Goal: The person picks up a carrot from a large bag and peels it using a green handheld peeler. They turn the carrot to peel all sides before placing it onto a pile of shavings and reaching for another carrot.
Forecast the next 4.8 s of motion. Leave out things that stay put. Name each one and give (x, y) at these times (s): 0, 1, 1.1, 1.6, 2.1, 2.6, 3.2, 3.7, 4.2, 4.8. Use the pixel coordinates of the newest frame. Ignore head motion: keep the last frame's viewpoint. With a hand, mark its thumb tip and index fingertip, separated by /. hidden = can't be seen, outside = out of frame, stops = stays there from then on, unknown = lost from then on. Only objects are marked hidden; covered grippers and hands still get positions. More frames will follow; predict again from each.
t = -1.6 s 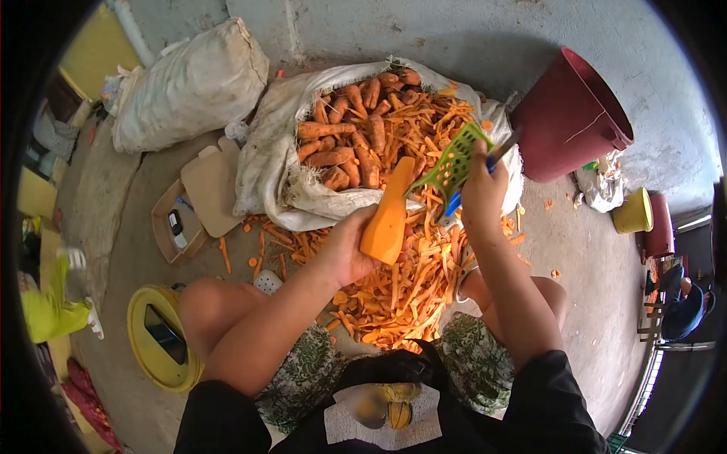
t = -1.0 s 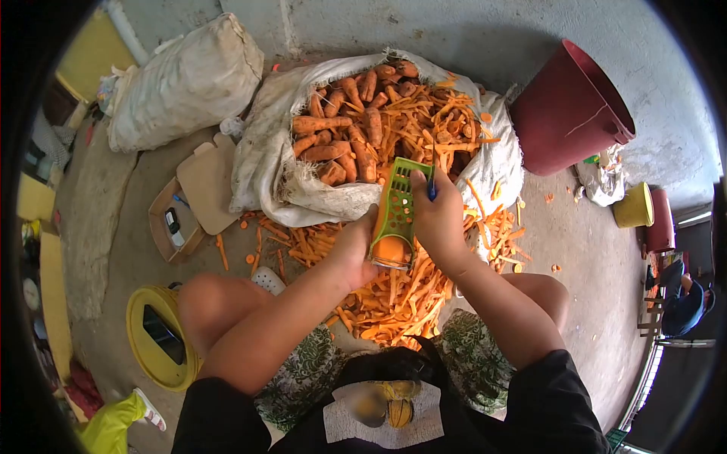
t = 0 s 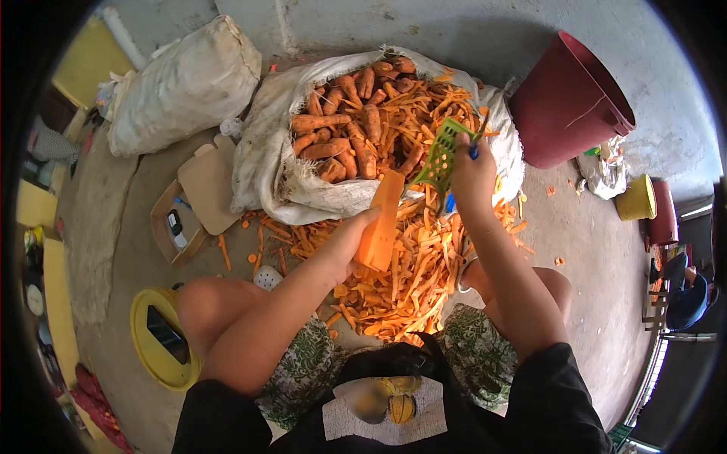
peeled carrot: (382, 224) (387, 247) (388, 247) (403, 251) (380, 224) (370, 203) (349, 196) (362, 203) (365, 201) (458, 193)
green handheld peeler: (440, 163) (392, 213) (394, 212) (467, 145) (436, 174) (409, 231) (406, 226) (387, 257) (415, 206) (486, 185)
blue-handled knife: (473, 153) (423, 193) (424, 193) (496, 138) (456, 153) (408, 195) (412, 197) (417, 257) (430, 175) (505, 207)
left hand: (382, 222)/(384, 217) (371, 203)/(398, 209) (374, 206)/(400, 212) (389, 225)/(408, 247) (390, 253)/(381, 227) (369, 221)/(355, 211) (357, 184)/(361, 188) (358, 186)/(360, 184) (378, 215)/(358, 204) (381, 240)/(362, 222)
right hand: (461, 132)/(462, 155) (405, 179)/(416, 191) (409, 182)/(420, 190) (486, 125)/(487, 142) (446, 144)/(459, 153) (409, 202)/(417, 196) (401, 196)/(414, 202) (376, 232)/(378, 236) (410, 166)/(392, 173) (483, 172)/(472, 166)

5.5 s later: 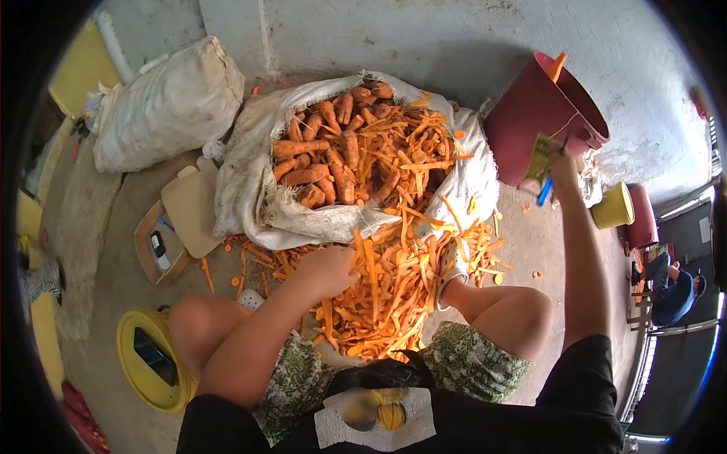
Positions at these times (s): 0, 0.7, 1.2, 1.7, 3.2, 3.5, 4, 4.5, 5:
large thick carrot: hidden hidden hidden hidden (324, 131) (384, 159) (372, 285) (358, 272) (372, 266)
green handheld peeler: (541, 159) (464, 236) (451, 233) (450, 232) (449, 225) (454, 218) (441, 209) (387, 226) (377, 237)
blue-handled knife: (552, 174) (486, 207) (461, 211) (459, 211) (457, 206) (472, 196) (470, 187) (422, 199) (410, 211)
left hand: (355, 275)/(343, 263) (315, 256)/(307, 252) (315, 206)/(317, 200) (269, 208)/(261, 209) (321, 113)/(331, 124) (375, 128)/(408, 151) (365, 249)/(393, 257) (350, 239)/(377, 246) (357, 235)/(380, 239)
right hand: (550, 144)/(544, 143) (473, 201)/(471, 215) (449, 205)/(459, 213) (449, 209)/(457, 216) (447, 204)/(456, 208) (461, 189)/(463, 198) (452, 175)/(448, 190) (405, 184)/(392, 200) (398, 194)/(401, 205)

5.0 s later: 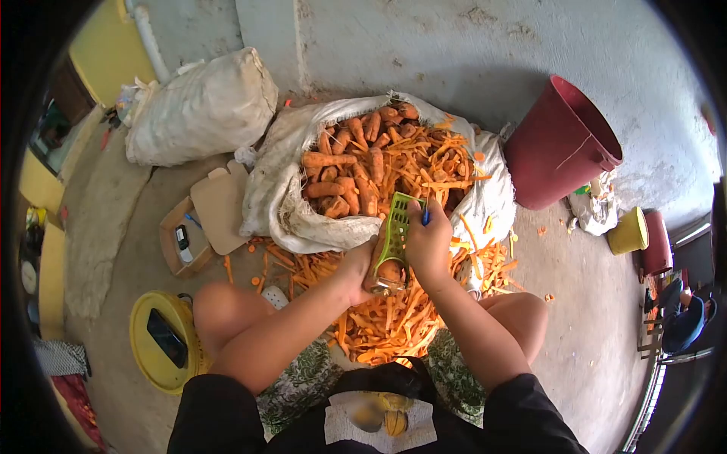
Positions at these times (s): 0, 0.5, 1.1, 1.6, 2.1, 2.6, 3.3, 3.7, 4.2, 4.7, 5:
large thick carrot: (389, 266) (382, 258) (396, 278) (382, 276) (398, 284) (383, 260) (391, 281) (375, 264) (375, 258) (374, 271) (389, 280)
green handheld peeler: (395, 238) (417, 216) (461, 203) (388, 242) (434, 211) (449, 193) (444, 203) (410, 212) (407, 211) (383, 238) (429, 203)
blue-handled knife: (426, 217) (453, 201) (489, 195) (417, 221) (461, 198) (471, 202) (465, 201) (438, 209) (438, 208) (409, 230) (452, 199)
left hand: (378, 236)/(398, 242) (377, 234)/(396, 242) (392, 253)/(406, 268) (377, 239)/(397, 242) (398, 260)/(410, 281) (384, 236)/(401, 251) (387, 253)/(406, 273) (374, 235)/(395, 249) (369, 234)/(392, 249) (368, 234)/(389, 241) (384, 254)/(402, 273)
right hand: (416, 201)/(418, 212) (439, 185)/(433, 200) (481, 184)/(480, 195) (402, 207)/(406, 219) (453, 189)/(453, 200) (463, 177)/(457, 181) (454, 193)/(461, 197) (430, 191)/(432, 193) (422, 194)/(423, 194) (394, 216)/(407, 207) (443, 189)/(452, 194)

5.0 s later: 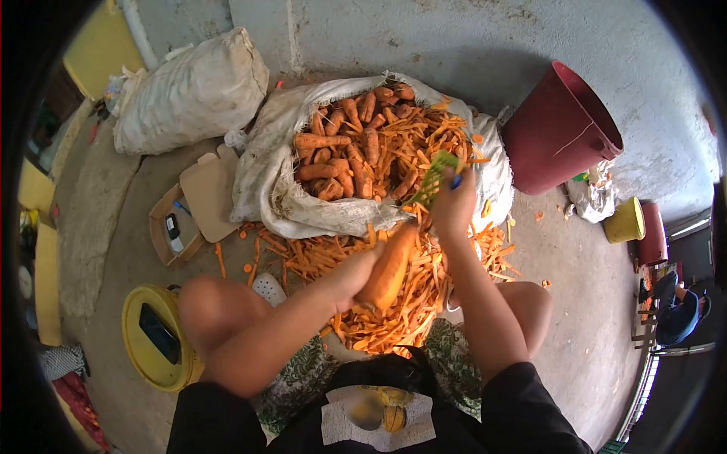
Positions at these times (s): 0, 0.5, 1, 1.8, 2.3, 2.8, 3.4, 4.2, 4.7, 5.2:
large thick carrot: (390, 268) (374, 246) (366, 232) (404, 273) (378, 257) (387, 254) (372, 250) (386, 232) (368, 228) (377, 254)
green handheld peeler: (431, 185) (416, 185) (415, 190) (471, 179) (389, 219) (465, 182) (391, 217) (412, 208) (473, 182) (390, 216)
blue-handled knife: (456, 182) (447, 184) (447, 188) (495, 179) (417, 213) (493, 180) (422, 206) (443, 205) (504, 188) (425, 203)
left hand: (384, 240)/(403, 260) (370, 215)/(388, 230) (363, 200)/(381, 214) (398, 238)/(414, 260) (374, 210)/(396, 220) (387, 227)/(400, 245) (372, 206)/(395, 216) (380, 210)/(400, 212) (359, 208)/(379, 214) (374, 216)/(395, 222)
right hand: (447, 170)/(455, 176) (435, 164)/(443, 164) (434, 169)/(432, 172) (491, 164)/(491, 174) (401, 196)/(408, 192) (486, 168)/(483, 177) (406, 191)/(410, 191) (428, 186)/(435, 190) (500, 167)/(491, 172) (407, 189)/(408, 194)

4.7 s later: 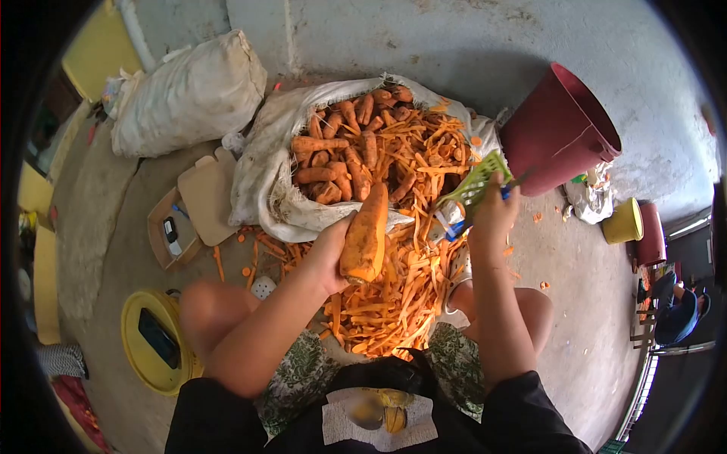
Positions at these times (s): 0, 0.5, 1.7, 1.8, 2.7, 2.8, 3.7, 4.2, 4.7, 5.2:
large thick carrot: (367, 234) (376, 260) (374, 261) (372, 265) (387, 273) (377, 258) (383, 266) (383, 263) (368, 249) (380, 265)
green handheld peeler: (473, 187) (390, 221) (404, 205) (386, 220) (460, 188) (439, 199) (400, 216) (449, 185) (403, 212) (400, 216)
blue-handled knife: (503, 193) (424, 208) (437, 200) (417, 210) (490, 189) (472, 199) (428, 212) (475, 184) (437, 202) (429, 210)
left hand: (358, 214)/(378, 220) (373, 222)/(394, 228) (372, 226)/(391, 238) (376, 226)/(393, 236) (379, 245)/(396, 257) (371, 235)/(392, 246) (381, 233)/(400, 245) (391, 256)/(394, 251) (364, 222)/(383, 231) (376, 228)/(399, 239)
right hand: (499, 172)/(490, 177) (406, 195)/(407, 200) (422, 184)/(421, 193) (401, 194)/(403, 192) (476, 174)/(475, 183) (462, 180)/(456, 189) (416, 201)/(428, 193) (467, 170)/(465, 183) (421, 187)/(419, 193) (416, 195)/(424, 196)

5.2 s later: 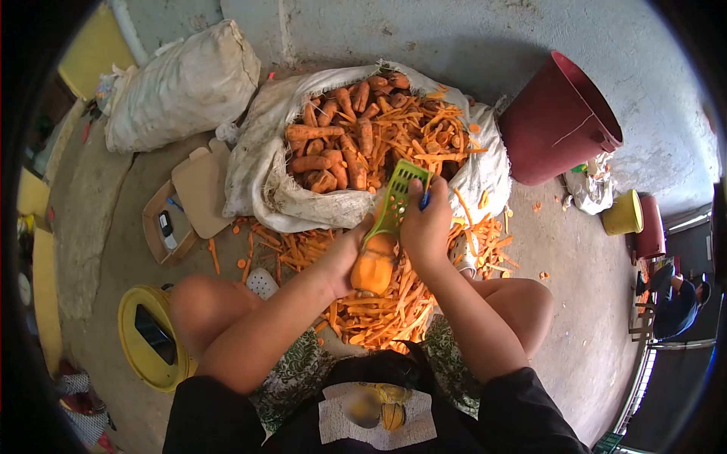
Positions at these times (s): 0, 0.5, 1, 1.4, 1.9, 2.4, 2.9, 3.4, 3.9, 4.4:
large thick carrot: (375, 257) (376, 267) (362, 221) (387, 254) (367, 220) (375, 237) (362, 227) (372, 229) (407, 283) (363, 252)
green handheld peeler: (394, 205) (448, 170) (400, 247) (404, 232) (385, 265) (400, 211) (405, 255) (405, 259) (395, 235) (420, 213)
blue-handled knife: (425, 199) (476, 169) (402, 220) (407, 212) (388, 216) (413, 199) (404, 225) (405, 234) (402, 224) (439, 185)
left hand: (370, 217)/(394, 229) (393, 253)/(394, 254) (370, 240)/(355, 231) (396, 266)/(388, 250) (372, 215)/(367, 196) (378, 269)/(377, 232) (382, 245)/(381, 224) (387, 252)/(382, 221) (403, 302)/(413, 264) (359, 209)/(384, 238)
right hand: (411, 183)/(420, 184) (468, 152)/(468, 164) (396, 223)/(408, 213) (410, 222)/(414, 213) (368, 226)/(360, 223) (395, 200)/(396, 197) (401, 235)/(412, 219) (404, 240)/(411, 218) (397, 230)/(403, 227) (419, 175)/(399, 182)

